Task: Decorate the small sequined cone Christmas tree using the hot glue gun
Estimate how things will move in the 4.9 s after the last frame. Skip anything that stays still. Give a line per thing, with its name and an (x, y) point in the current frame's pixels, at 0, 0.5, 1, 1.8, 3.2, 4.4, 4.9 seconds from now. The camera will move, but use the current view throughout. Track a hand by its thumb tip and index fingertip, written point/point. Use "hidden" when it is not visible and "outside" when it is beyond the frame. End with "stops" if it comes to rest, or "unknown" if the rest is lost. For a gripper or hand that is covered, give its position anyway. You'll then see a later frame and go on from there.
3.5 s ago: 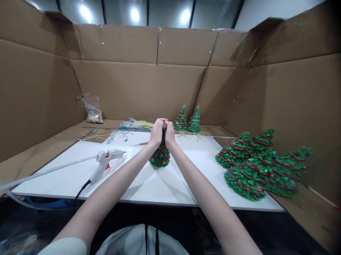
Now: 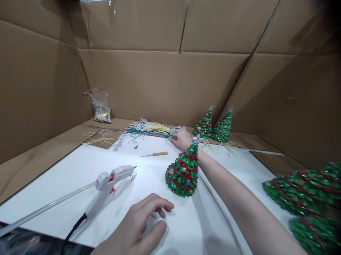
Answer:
thin green and white wire lead: hidden hidden hidden hidden (196, 132) (220, 103) (192, 132)
left hand: (165, 222)/(174, 213) (164, 226)/(173, 218) (164, 229)/(173, 217) (164, 235)/(174, 221) outside outside outside
right hand: (170, 139)/(172, 140) (172, 136)/(173, 139) (171, 136)/(171, 136) (172, 137)/(173, 137) (207, 132)/(207, 134) (256, 92)/(255, 94) (205, 132)/(205, 133)

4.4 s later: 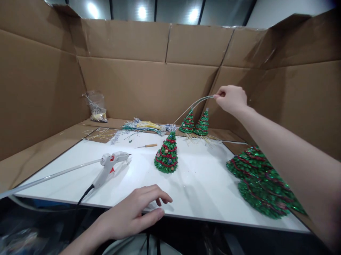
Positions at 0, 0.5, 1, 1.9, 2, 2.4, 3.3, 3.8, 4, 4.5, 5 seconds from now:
small green sequined Christmas tree with red garland: (167, 154) (167, 154) (167, 154) (167, 154) (167, 154) (167, 154) (170, 155) (191, 171) (187, 172) (184, 172) (187, 174)
thin green and white wire lead: (194, 103) (177, 127) (177, 123) (189, 166) (195, 177) (191, 183) (162, 164) (150, 173) (150, 172) (146, 167) (139, 155)
thin curved wire lead: (193, 106) (158, 138) (161, 145) stops
left hand: (161, 211)/(172, 206) (163, 212)/(172, 208) (166, 210)/(176, 206) (181, 156)/(179, 137) (190, 153)/(186, 138) (193, 154)/(189, 155) (155, 154)/(156, 156) (142, 166)/(143, 167) (140, 165)/(143, 166) (137, 160)/(138, 160) (131, 155)/(131, 154)
right hand: (215, 96)/(216, 98) (186, 127)/(186, 128) (190, 118)/(191, 120) (191, 119)/(193, 130) (187, 120)/(189, 131) (180, 123)/(182, 131) (168, 161)/(171, 150) (195, 186)/(189, 166) (194, 186)/(188, 167) (190, 186)/(181, 164) (173, 179)/(166, 169)

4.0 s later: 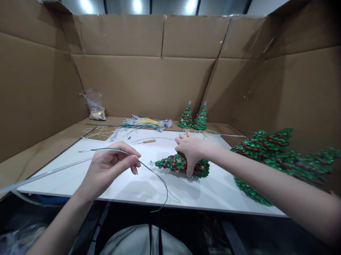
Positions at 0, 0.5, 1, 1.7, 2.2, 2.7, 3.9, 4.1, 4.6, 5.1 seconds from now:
thin green and white wire lead: (144, 164) (141, 159) (134, 149) (165, 149) (159, 148) (119, 192) (118, 194) (118, 193) (118, 194) (122, 190)
left hand: (135, 158)/(137, 158) (132, 153)/(133, 153) (125, 148)/(125, 148) (134, 163)/(137, 157) (158, 146)/(161, 150) (166, 154)/(167, 149) (163, 152)/(168, 150) (163, 153)/(168, 152) (165, 153)/(167, 153) (158, 160)/(159, 163)
right hand: (191, 178)/(185, 160) (187, 178)/(179, 158) (168, 170)/(163, 162) (186, 149)/(197, 158) (174, 153)/(184, 162) (170, 157)/(177, 165) (171, 155)/(173, 159) (171, 153)/(172, 158) (170, 151)/(173, 158) (187, 141)/(185, 147)

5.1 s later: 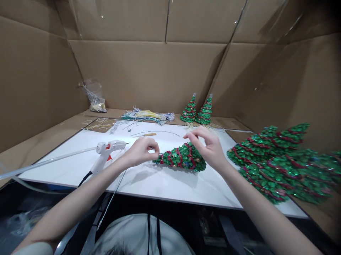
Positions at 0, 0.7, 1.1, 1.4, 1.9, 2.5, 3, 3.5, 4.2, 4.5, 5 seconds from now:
thin green and white wire lead: (119, 183) (115, 185) (116, 186) (116, 184) (118, 186) (118, 188) (124, 183) (126, 180) (123, 178) stops
left hand: (156, 154)/(158, 157) (154, 158)/(155, 161) (156, 156)/(158, 156) (154, 154)/(154, 156) (158, 157)/(159, 156) (152, 158)/(151, 159) (156, 157)/(154, 158) (156, 155)/(153, 157) (155, 152)/(153, 153) stops
right hand: (189, 135)/(185, 141) (190, 142)/(183, 138) (189, 145)/(182, 142) (191, 144)/(183, 143) (195, 143)/(185, 142) (200, 137)/(190, 140) (198, 135)/(185, 141) (194, 138)/(185, 143) (203, 149)/(200, 151) (209, 172)/(198, 170) (205, 173)/(201, 172)

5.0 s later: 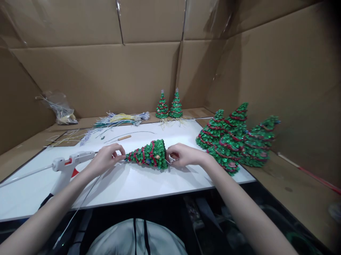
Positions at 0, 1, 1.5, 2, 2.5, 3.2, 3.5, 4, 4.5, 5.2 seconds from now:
thin green and white wire lead: (91, 189) (85, 194) (86, 191) (85, 194) (86, 191) (80, 199) (80, 208) (81, 211) (73, 219) (71, 219)
left hand: (125, 155)/(124, 157) (124, 156)/(124, 157) (124, 156)/(124, 158) (124, 156)/(124, 158) (122, 155)/(124, 155) (122, 159)/(124, 160) (121, 159)/(126, 161) (121, 162)/(122, 163) (122, 159)/(123, 163) (123, 159)/(124, 163)
right hand: (174, 164)/(170, 164) (162, 134)/(158, 136) (167, 144)/(160, 144) (175, 146)/(177, 149) (158, 142)/(164, 145) (152, 130)/(156, 137) stops

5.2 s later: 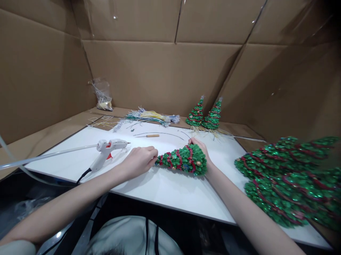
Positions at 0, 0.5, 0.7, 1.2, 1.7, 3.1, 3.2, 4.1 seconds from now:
thin green and white wire lead: (103, 198) (103, 199) (102, 198) (101, 197) (100, 196) (102, 194) (102, 194) (109, 192)

